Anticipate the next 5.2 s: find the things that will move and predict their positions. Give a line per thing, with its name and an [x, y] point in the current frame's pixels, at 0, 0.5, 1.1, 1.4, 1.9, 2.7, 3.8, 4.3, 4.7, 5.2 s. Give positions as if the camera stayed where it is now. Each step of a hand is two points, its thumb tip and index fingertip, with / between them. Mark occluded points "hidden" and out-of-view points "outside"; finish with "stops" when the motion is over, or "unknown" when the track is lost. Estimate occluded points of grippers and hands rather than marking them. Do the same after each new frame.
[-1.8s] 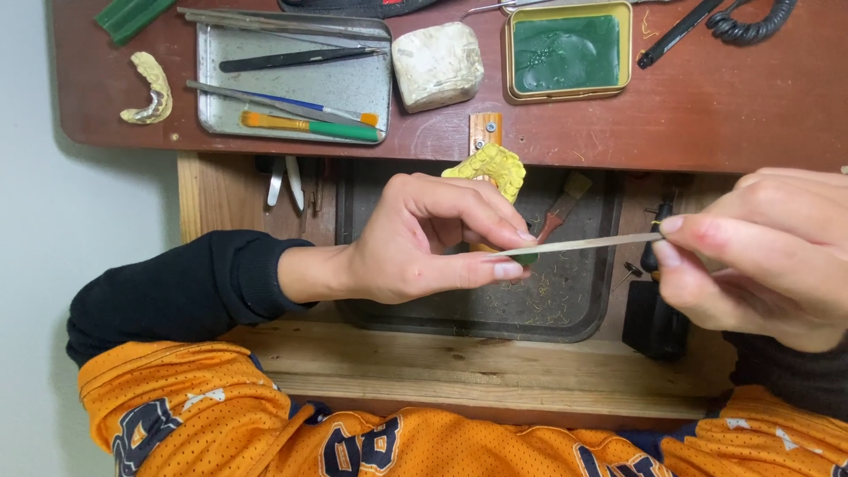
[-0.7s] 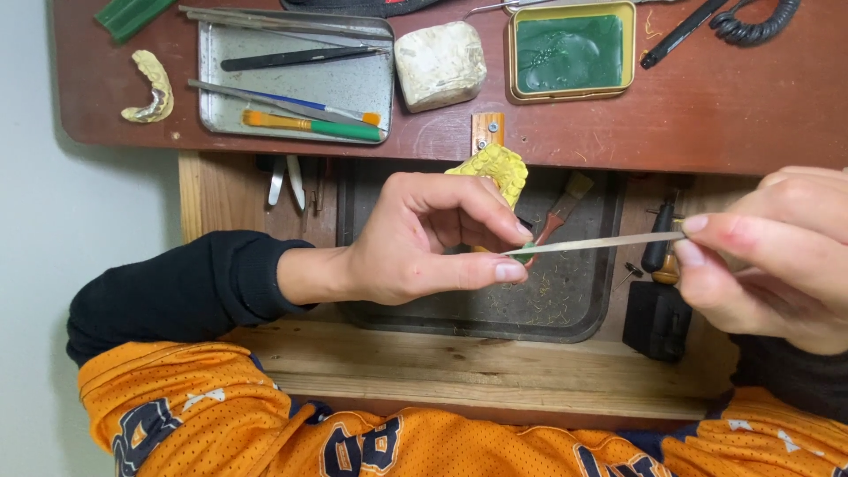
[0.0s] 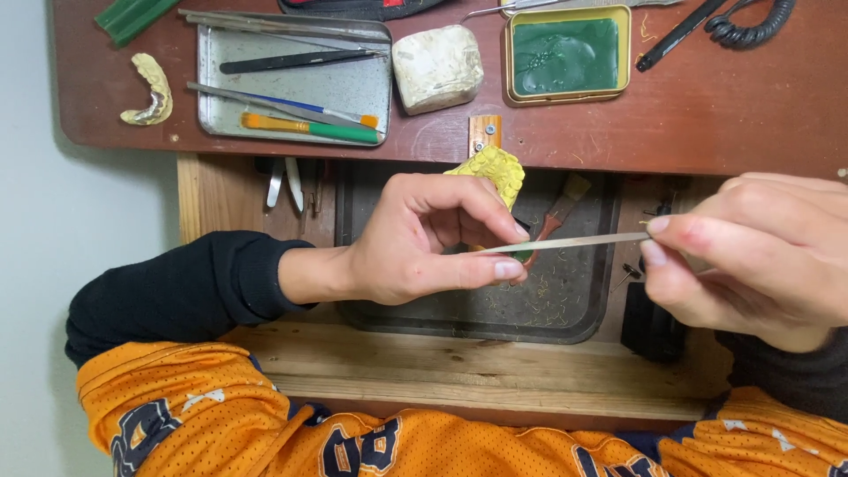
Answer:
metal needle file: [603, 240] [649, 233] [636, 242] [630, 244] [644, 240] [837, 11] [688, 109] stops
small green wax piece: [522, 253] [523, 255] [523, 261] [523, 261] [518, 263] [519, 244] [522, 225] [529, 254] [524, 254] [513, 233]
red-handled bristle brush: [558, 215] [558, 215] [558, 215] [558, 215] [558, 215] [558, 215] [527, 263] [524, 269] [571, 288] [664, 317]
left hand: [512, 278]/[519, 242] [508, 272]/[520, 245] [508, 273]/[520, 255] [508, 274]/[520, 256] [503, 271]/[515, 255] [511, 262]/[523, 223] [506, 237]/[506, 219] [512, 269]/[510, 245] [511, 270]/[505, 249] [509, 242]/[518, 190]
right hand: [645, 239]/[660, 220] [706, 228]/[712, 210] [667, 242]/[679, 220] [665, 244]/[677, 222] [696, 232]/[706, 217] [830, 47]/[826, 9] [541, 245]/[539, 239] [538, 240]/[550, 247] [560, 288]/[572, 275] [652, 350]/[672, 346]

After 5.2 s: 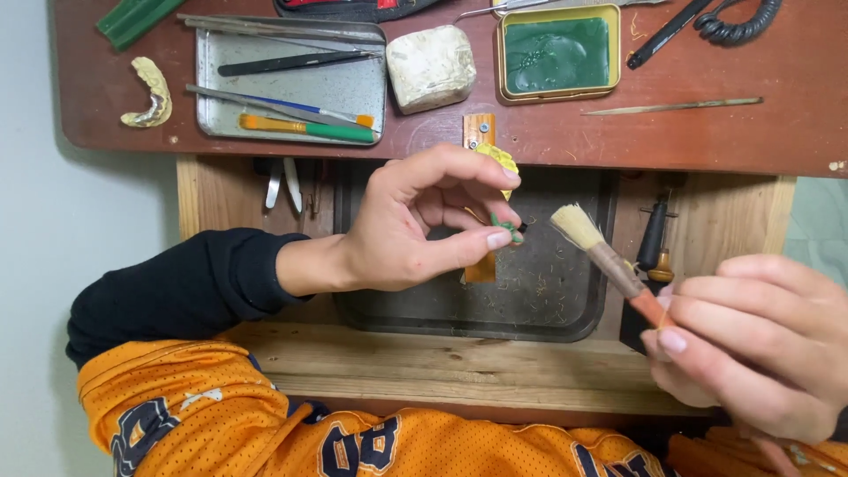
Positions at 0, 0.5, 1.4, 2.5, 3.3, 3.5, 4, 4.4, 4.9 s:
small green wax piece: [507, 231] [510, 228] [506, 253] [488, 171] [511, 209] [509, 202] [513, 215] [514, 254] [518, 280]
red-handled bristle brush: [651, 307] [648, 310] [550, 254] [533, 258] stops
yellow dental model: [496, 163] [496, 163] [496, 163] [504, 192] [516, 163] [512, 164] [503, 179] [500, 219] [489, 263]
left hand: [504, 240]/[511, 189] [505, 240]/[511, 199] [513, 279]/[497, 250] [486, 192]/[477, 145] [506, 224]/[490, 191] [505, 219]/[486, 195] [504, 230]/[482, 206] [509, 277]/[468, 190] [511, 313]/[495, 257]
right hand: [646, 346]/[665, 341] [640, 338]/[661, 342] [542, 250]/[561, 226] [504, 181]/[516, 172] [548, 203]/[545, 151] [548, 207]/[547, 169] [529, 236]/[539, 187] [536, 263]/[540, 223] [527, 279]/[532, 240]

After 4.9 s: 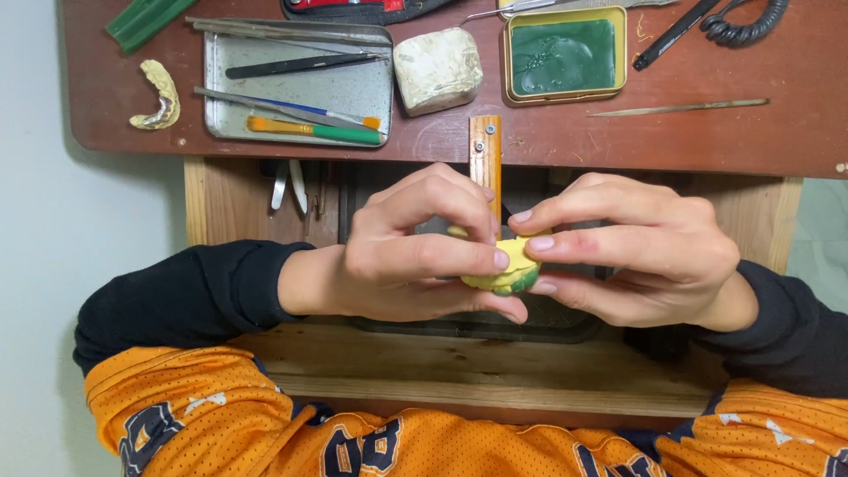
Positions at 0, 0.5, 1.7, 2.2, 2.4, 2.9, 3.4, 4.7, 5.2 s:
small green wax piece: [523, 281] [533, 287] [547, 251] [543, 243] [542, 231] [541, 228] [585, 210] [525, 265] [525, 255]
yellow dental model: [504, 264] [510, 259] [514, 238] [512, 234] [512, 228] [515, 233] [500, 208] [496, 156] [496, 156]
left hand: [517, 314]/[501, 258] [517, 321]/[514, 282] [508, 289]/[494, 209] [514, 279]/[505, 176] [512, 265]/[515, 174] [512, 261]/[513, 183] [500, 239]/[478, 173] [521, 277]/[534, 235] [527, 285]/[538, 273]
right hand: [532, 280]/[537, 241] [536, 283]/[542, 244] [554, 265]/[564, 232] [546, 260]/[553, 225] [547, 249]/[554, 217] [552, 249]/[556, 212] [588, 229]/[605, 197] [539, 290]/[556, 242] [533, 296]/[568, 273]

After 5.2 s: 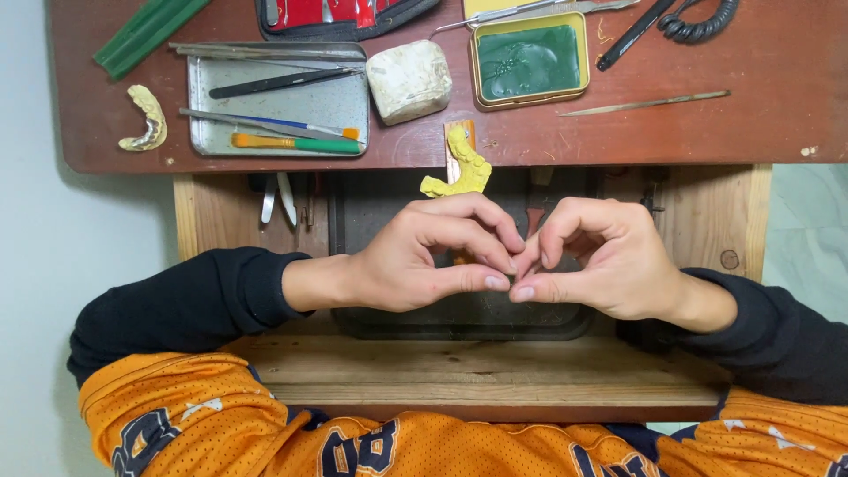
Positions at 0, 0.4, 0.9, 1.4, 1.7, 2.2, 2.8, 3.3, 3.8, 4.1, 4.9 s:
metal needle file: [644, 105] [641, 108] [668, 128] [561, 197] [564, 215] [566, 209] [552, 214] [543, 224] [545, 230] [543, 229] [568, 226]
small green wax piece: [499, 253] [499, 246] [483, 238] [482, 225] [477, 223] [482, 215] [480, 212] [487, 225] [492, 231] stops
left hand: [504, 282]/[514, 270] [487, 252]/[486, 230] [482, 261]/[467, 224] [476, 239]/[477, 214] [474, 241]/[477, 210] [476, 233]/[476, 206] [482, 241]/[482, 198] [486, 255]/[480, 217] [491, 257]/[482, 226] stops
right hand: [513, 293]/[546, 269] [636, 109]/[639, 91] [673, 123]/[675, 122] [582, 193]/[573, 192] [583, 220]/[579, 216] [585, 216]/[579, 212] [573, 224]/[572, 217] [564, 230]/[561, 226] [559, 240]/[561, 229] [563, 246]/[562, 230] [579, 253]/[587, 224]

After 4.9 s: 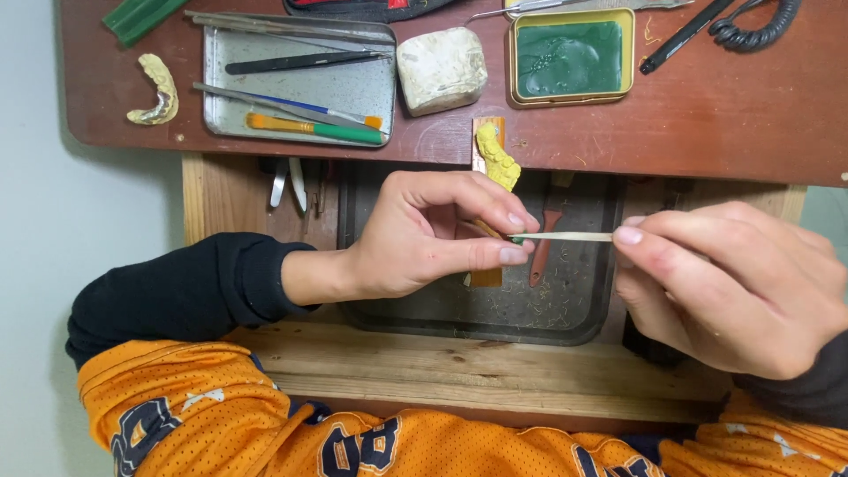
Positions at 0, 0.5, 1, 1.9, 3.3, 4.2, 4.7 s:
metal needle file: [611, 237] [611, 250] [594, 253] [609, 253] [585, 272] [616, 274] [628, 263]
small green wax piece: [517, 240] [516, 243] [518, 250] [517, 256] [522, 272] [521, 277] [520, 268]
left hand: [515, 262]/[515, 233] [515, 263]/[507, 236] [519, 270]/[512, 244] [522, 276]/[516, 245] [523, 289]/[518, 269] [528, 296]/[513, 269] [525, 288]/[517, 262]
right hand: [613, 265]/[623, 234] [615, 270]/[628, 245] [604, 276]/[609, 254] [620, 269]/[628, 244] [596, 280]/[604, 270] [625, 283]/[633, 260] [634, 271]/[642, 246]

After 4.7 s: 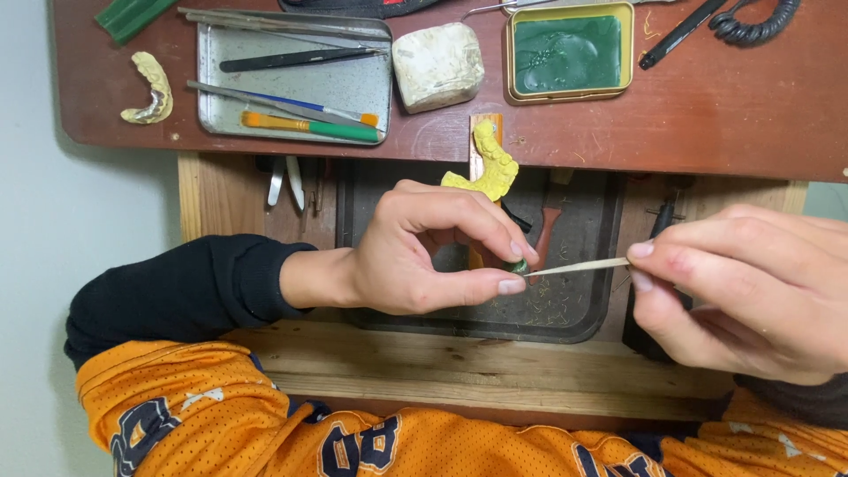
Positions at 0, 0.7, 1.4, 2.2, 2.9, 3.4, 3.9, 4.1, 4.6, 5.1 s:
metal needle file: [627, 261] [611, 259] [577, 267] [616, 268] [576, 262] [569, 259] [622, 236] [619, 236] [608, 251] [591, 249]
left hand: [522, 287]/[515, 261] [519, 293]/[500, 267] [521, 303]/[497, 278] [521, 293]/[512, 250] [523, 296]/[514, 255] [527, 293]/[515, 257] [514, 289]/[503, 245] [515, 289]/[511, 244] stops
right hand: [633, 269]/[640, 244] [621, 268]/[629, 245] [591, 269]/[599, 263] [618, 298]/[631, 259] [591, 286]/[597, 258] [578, 273]/[589, 255] [633, 237]/[639, 222] [630, 241]/[637, 220] [615, 260]/[624, 239] [600, 257]/[608, 243]

